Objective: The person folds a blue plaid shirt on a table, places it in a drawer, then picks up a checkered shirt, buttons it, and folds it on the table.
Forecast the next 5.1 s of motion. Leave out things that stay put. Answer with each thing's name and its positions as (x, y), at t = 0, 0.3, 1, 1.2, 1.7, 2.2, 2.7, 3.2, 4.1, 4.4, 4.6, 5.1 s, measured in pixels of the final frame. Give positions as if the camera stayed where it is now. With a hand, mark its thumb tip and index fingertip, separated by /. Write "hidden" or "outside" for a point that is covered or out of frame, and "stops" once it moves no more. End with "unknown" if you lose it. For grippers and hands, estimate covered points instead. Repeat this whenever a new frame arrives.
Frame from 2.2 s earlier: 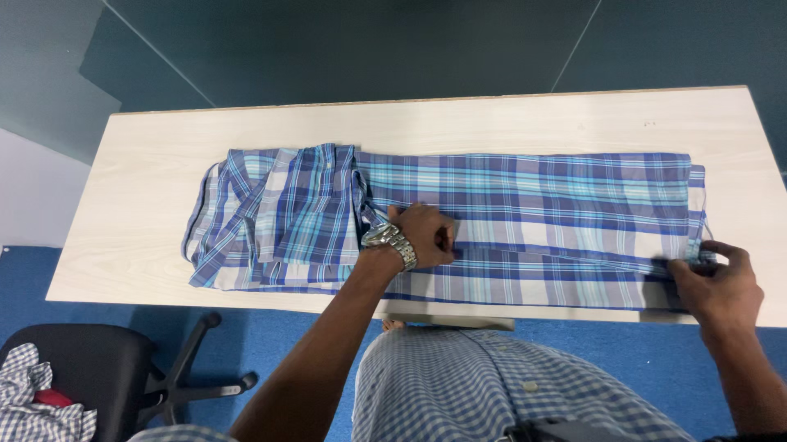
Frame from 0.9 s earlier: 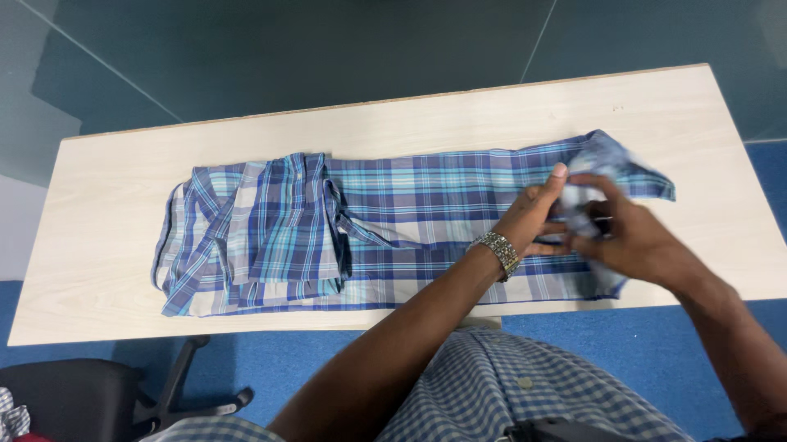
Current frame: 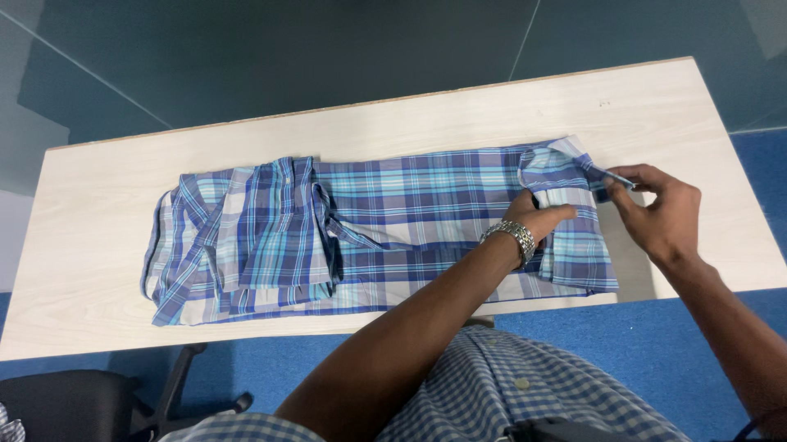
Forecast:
blue plaid shirt: (384, 233) (383, 233) (374, 234) (375, 235) (370, 233) (367, 230) (370, 237) (347, 242) (332, 231) (359, 242) (360, 244) (381, 231)
left hand: (577, 210)/(556, 207) (576, 203)/(564, 204) (583, 209)/(559, 175) (560, 202)/(537, 164) (539, 222)/(519, 196) (527, 225)/(502, 181) (558, 186)/(526, 197) (501, 182)/(483, 173) (458, 179)/(434, 132) (523, 218)/(512, 196) (490, 212)/(457, 200) (556, 204)/(531, 198)
right hand: (611, 187)/(613, 178) (579, 183)/(581, 177) (603, 202)/(574, 176) (592, 202)/(570, 169) (561, 225)/(545, 198) (567, 225)/(569, 192) (557, 216)/(564, 195) (550, 212)/(539, 193) (484, 163)/(464, 159) (555, 177)/(535, 199) (559, 207)/(573, 198) (581, 226)/(574, 184)

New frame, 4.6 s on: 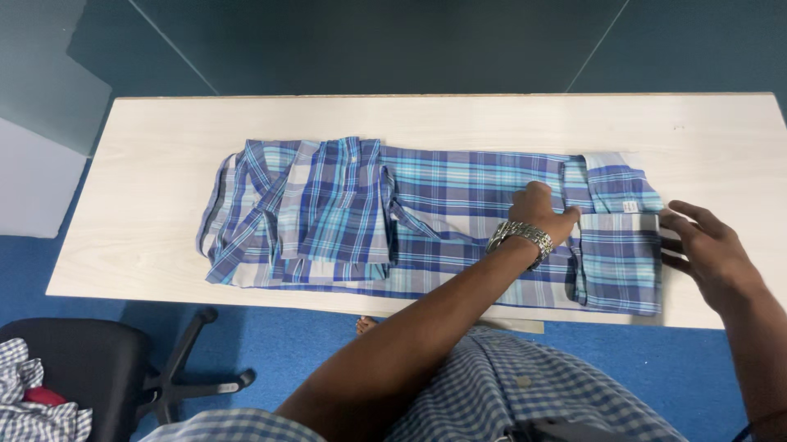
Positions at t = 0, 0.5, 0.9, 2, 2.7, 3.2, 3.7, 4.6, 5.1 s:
blue plaid shirt: (433, 223) (462, 213) (462, 212) (458, 211) (443, 207) (447, 210) (443, 214) (446, 209) (406, 207)
left hand: (582, 210)/(543, 193) (656, 212)/(621, 202) (662, 203)/(631, 192) (674, 168)/(629, 147) (566, 195)/(528, 152) (578, 247)/(533, 175) (552, 207)/(516, 153) (583, 208)/(576, 169) (557, 172)/(542, 164)
right hand: (669, 214)/(677, 208) (693, 237)/(692, 192) (675, 201)/(687, 188) (715, 207)/(690, 179) (584, 212)/(570, 183) (617, 218)/(595, 190) (624, 193)/(626, 165) (625, 231)/(657, 204) (584, 218)/(559, 170)

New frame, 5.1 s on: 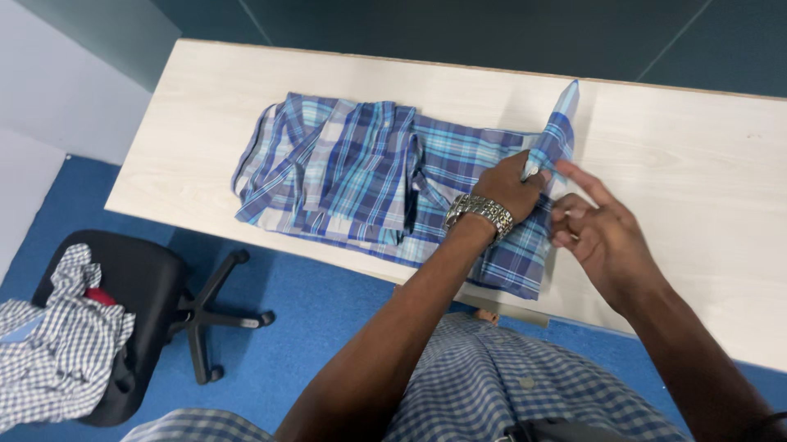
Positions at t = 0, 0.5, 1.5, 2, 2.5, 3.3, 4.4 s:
blue plaid shirt: (400, 190) (347, 180) (348, 179) (335, 177) (334, 174) (330, 185) (418, 169)
left hand: (555, 171)/(545, 161) (359, 105)/(357, 57) (300, 188)/(274, 155) (295, 144)/(282, 105) (331, 149)/(318, 111) (271, 218)/(258, 226) (291, 109)/(273, 120)
right hand: (573, 220)/(557, 168) (430, 186)/(428, 138) (360, 194)/(358, 165) (353, 180)/(354, 147) (344, 175)/(347, 141) (310, 190)/(307, 157) (455, 131)/(444, 120)

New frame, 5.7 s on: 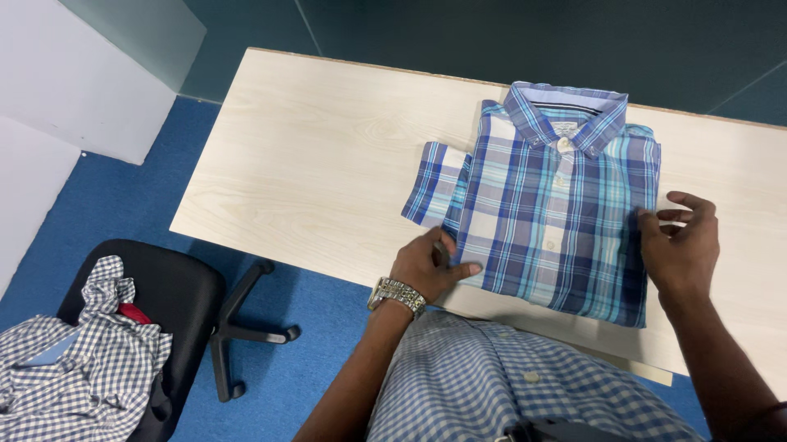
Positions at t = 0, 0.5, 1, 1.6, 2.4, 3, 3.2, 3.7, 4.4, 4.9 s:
blue plaid shirt: (556, 211) (557, 209) (553, 209) (557, 200) (558, 201) (548, 204) (550, 203) (550, 211) (572, 193) (561, 191)
left hand: (478, 274)/(447, 255) (463, 274)/(450, 285) (462, 277)/(436, 281) (454, 184)/(428, 172) (524, 207)/(519, 167) (492, 262)/(481, 217) (476, 216)/(461, 192) (491, 225)/(477, 227) (515, 228)/(478, 217) (503, 255)/(467, 239)
right hand: (641, 215)/(669, 206) (636, 219)/(645, 225) (637, 221)/(642, 228) (479, 219)/(480, 180) (512, 208)/(503, 173) (504, 217)/(490, 195) (579, 202)/(575, 178) (614, 230)/(642, 242) (646, 274)/(663, 269) (613, 401)/(621, 367)

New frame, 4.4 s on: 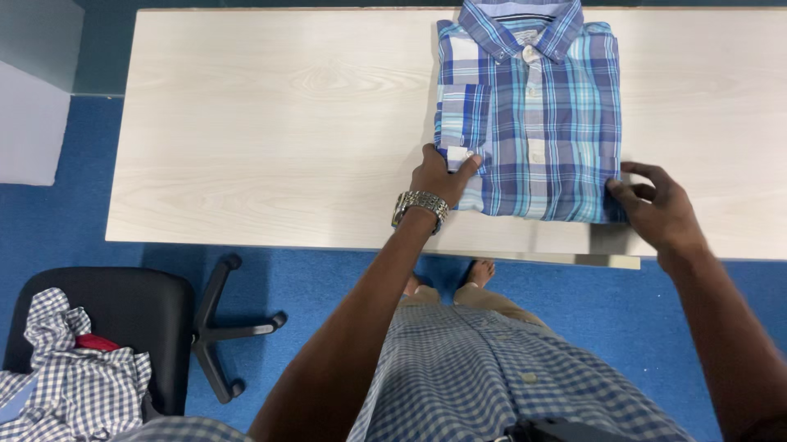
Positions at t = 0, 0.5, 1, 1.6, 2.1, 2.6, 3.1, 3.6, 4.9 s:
blue plaid shirt: (530, 120) (519, 119) (511, 122) (511, 122) (511, 122) (511, 122) (511, 122) (511, 122) (504, 189)
light wood cabinet door: (523, 258) (523, 258) (526, 349) (499, 361) (479, 390) (482, 439) outside (409, 415) (389, 370)
left hand: (480, 161)/(442, 159) (473, 191)/(436, 183) (550, 271)/(544, 252) (546, 342)/(578, 301) (560, 379)/(567, 341) (536, 419)/(526, 406) outside outside/(396, 437) (435, 211)/(427, 211)
right hand: (612, 181)/(626, 174) (598, 307)/(600, 274) (593, 324)/(603, 280) (588, 341)/(590, 304) (577, 383)/(577, 353) outside/(541, 425) outside (548, 364)/(537, 339) (622, 257)/(595, 243)

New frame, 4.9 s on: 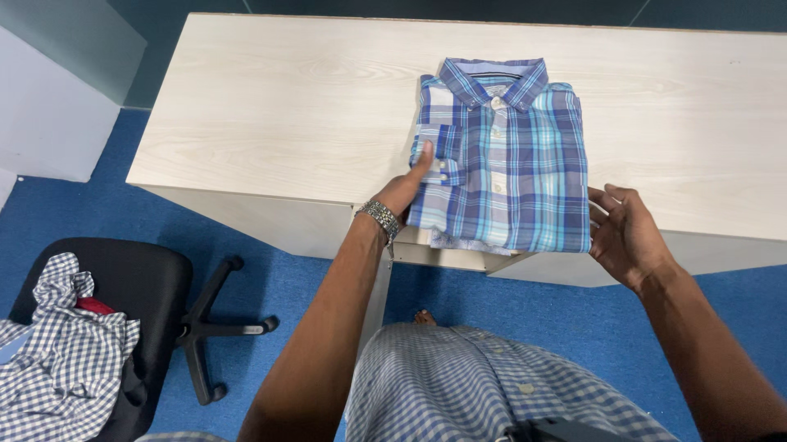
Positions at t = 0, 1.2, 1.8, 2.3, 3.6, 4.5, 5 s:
blue plaid shirt: (499, 162) (522, 241) (531, 286) (529, 283) (511, 167) (512, 187) (525, 200)
left hand: (430, 152)/(425, 170) (452, 232)/(446, 253) (477, 291)/(467, 278) (481, 290)/(466, 262) (463, 146)/(448, 141) (499, 186)/(492, 177) (534, 248)/(523, 193)
right hand: (602, 189)/(581, 192) (589, 217)/(555, 209) (655, 266)/(591, 248) (600, 275)/(566, 273) (564, 171)/(561, 164) (544, 194)/(537, 187) (539, 245)/(537, 194)

